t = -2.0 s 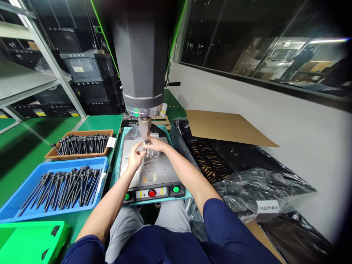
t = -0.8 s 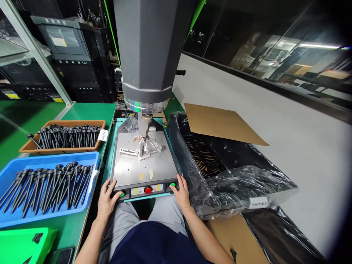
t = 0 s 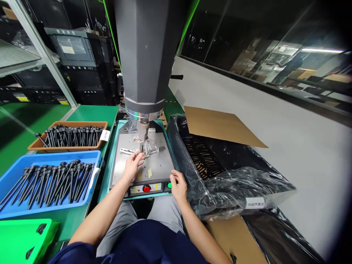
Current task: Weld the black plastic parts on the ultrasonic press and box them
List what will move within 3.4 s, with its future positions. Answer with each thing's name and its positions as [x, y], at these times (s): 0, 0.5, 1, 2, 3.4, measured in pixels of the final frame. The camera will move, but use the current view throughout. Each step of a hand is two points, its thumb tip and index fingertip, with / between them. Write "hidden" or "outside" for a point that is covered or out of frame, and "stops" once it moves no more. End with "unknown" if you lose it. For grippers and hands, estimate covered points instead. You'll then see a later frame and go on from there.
black plastic stem with round head: [142, 145] [146, 143] [145, 140] [151, 166] [128, 167]
left hand: [142, 153]/[141, 152] [147, 147]/[145, 148] [142, 144]/[141, 145] [132, 156]/[129, 154] [133, 183]/[134, 180]
right hand: [171, 176]/[171, 171] [148, 147]/[149, 141] [143, 139]/[142, 135] [145, 171]/[151, 166] [125, 174]/[132, 165]

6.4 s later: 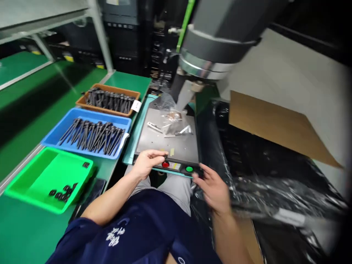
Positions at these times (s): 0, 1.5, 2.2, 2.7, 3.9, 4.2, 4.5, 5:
black plastic stem with round head: [202, 176] [179, 156] [179, 138] [174, 138] [177, 121] [176, 121] stops
small black plastic cap: [166, 156] [178, 152] hidden hidden hidden hidden hidden hidden
clear plastic film: [172, 115] [172, 115] [172, 115] [169, 117] [172, 108] [171, 108] [171, 109] [172, 111]
left hand: [166, 159]/[165, 155] [174, 156]/[176, 152] [172, 122]/[168, 117] [168, 118]/[163, 117] [175, 118]/[170, 106] [173, 117]/[168, 105] [173, 118]/[168, 107] [171, 120]/[167, 109]
right hand: [190, 171]/[192, 164] [180, 155]/[175, 150] [180, 128]/[179, 124] [176, 130]/[177, 127] [178, 115]/[179, 111] [178, 113]/[178, 107] [178, 113]/[175, 112] [180, 129]/[182, 121]

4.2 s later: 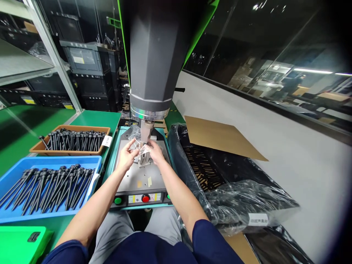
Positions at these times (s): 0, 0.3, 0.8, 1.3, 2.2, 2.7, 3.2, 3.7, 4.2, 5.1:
left hand: [140, 149]/[135, 139] [140, 150]/[135, 140] [140, 151]/[135, 142] [139, 151]/[135, 142] [138, 153]/[134, 143] [144, 146]/[144, 140] [147, 150]/[145, 145] [147, 150]/[146, 145] [146, 150]/[145, 144] [134, 159]/[130, 147]
right hand: [144, 144]/[144, 139] [145, 144]/[143, 143] [150, 158]/[151, 150] [159, 147]/[153, 147] [158, 147]/[151, 150] [154, 145]/[150, 146] [153, 143]/[149, 145] [157, 148]/[157, 147] [145, 146]/[142, 140] [167, 158]/[164, 153]

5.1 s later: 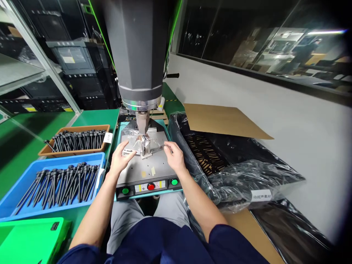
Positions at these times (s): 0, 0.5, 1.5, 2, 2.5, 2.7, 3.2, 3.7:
black plastic stem with round head: [144, 145] [144, 145] [144, 145] [144, 145] [144, 145] [144, 145] [146, 142] [149, 154]
left hand: [134, 151]/[129, 141] [123, 189]/[116, 181] [130, 175]/[129, 170] [144, 164]/[143, 159] [142, 153]/[140, 142] [142, 148]/[139, 140] [141, 142]/[140, 136] [142, 151]/[141, 144]
right hand: [165, 146]/[163, 143] [175, 180]/[176, 180] [176, 182]/[177, 182] [166, 178]/[167, 178] [161, 173]/[162, 173] [155, 164]/[153, 162] [143, 138]/[143, 135] [148, 157]/[151, 152]

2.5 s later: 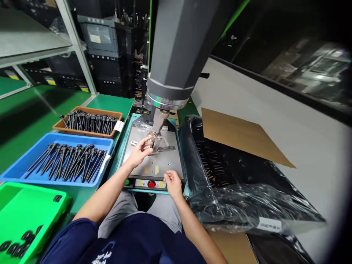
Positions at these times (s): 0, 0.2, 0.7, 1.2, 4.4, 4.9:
black plastic stem with round head: [154, 142] [154, 142] [157, 139] [158, 152] hidden hidden
small black plastic cap: hidden hidden hidden hidden [28, 226] [98, 177]
left hand: [152, 149]/[152, 138] [154, 145]/[151, 135] [154, 139]/[153, 131] [153, 148]/[152, 140] [34, 229]/[36, 224] [100, 182]/[102, 173]
right hand: [165, 174]/[166, 173] [161, 163]/[159, 161] [155, 134]/[155, 131] [157, 155]/[161, 150] unknown

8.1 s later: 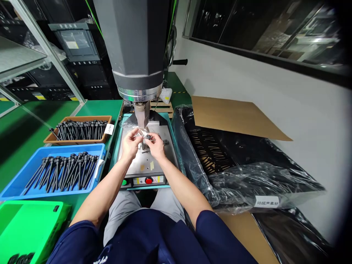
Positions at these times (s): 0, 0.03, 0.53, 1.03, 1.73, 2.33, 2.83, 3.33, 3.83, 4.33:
left hand: [144, 136]/[138, 128] [144, 136]/[138, 127] [142, 135]/[135, 125] [142, 138]/[136, 128] [145, 143]/[140, 132] [145, 140]/[137, 129] [144, 143]/[136, 130] [124, 168]/[115, 159] [122, 181]/[116, 170] [121, 179]/[117, 170]
right hand: [146, 140]/[147, 135] [146, 139]/[147, 134] [142, 131]/[143, 127] [144, 131]/[140, 129] [158, 134]/[153, 134] [152, 131]/[152, 134] [153, 132]/[152, 136] [171, 159]/[170, 158] [174, 177]/[179, 166] [174, 178]/[181, 167]

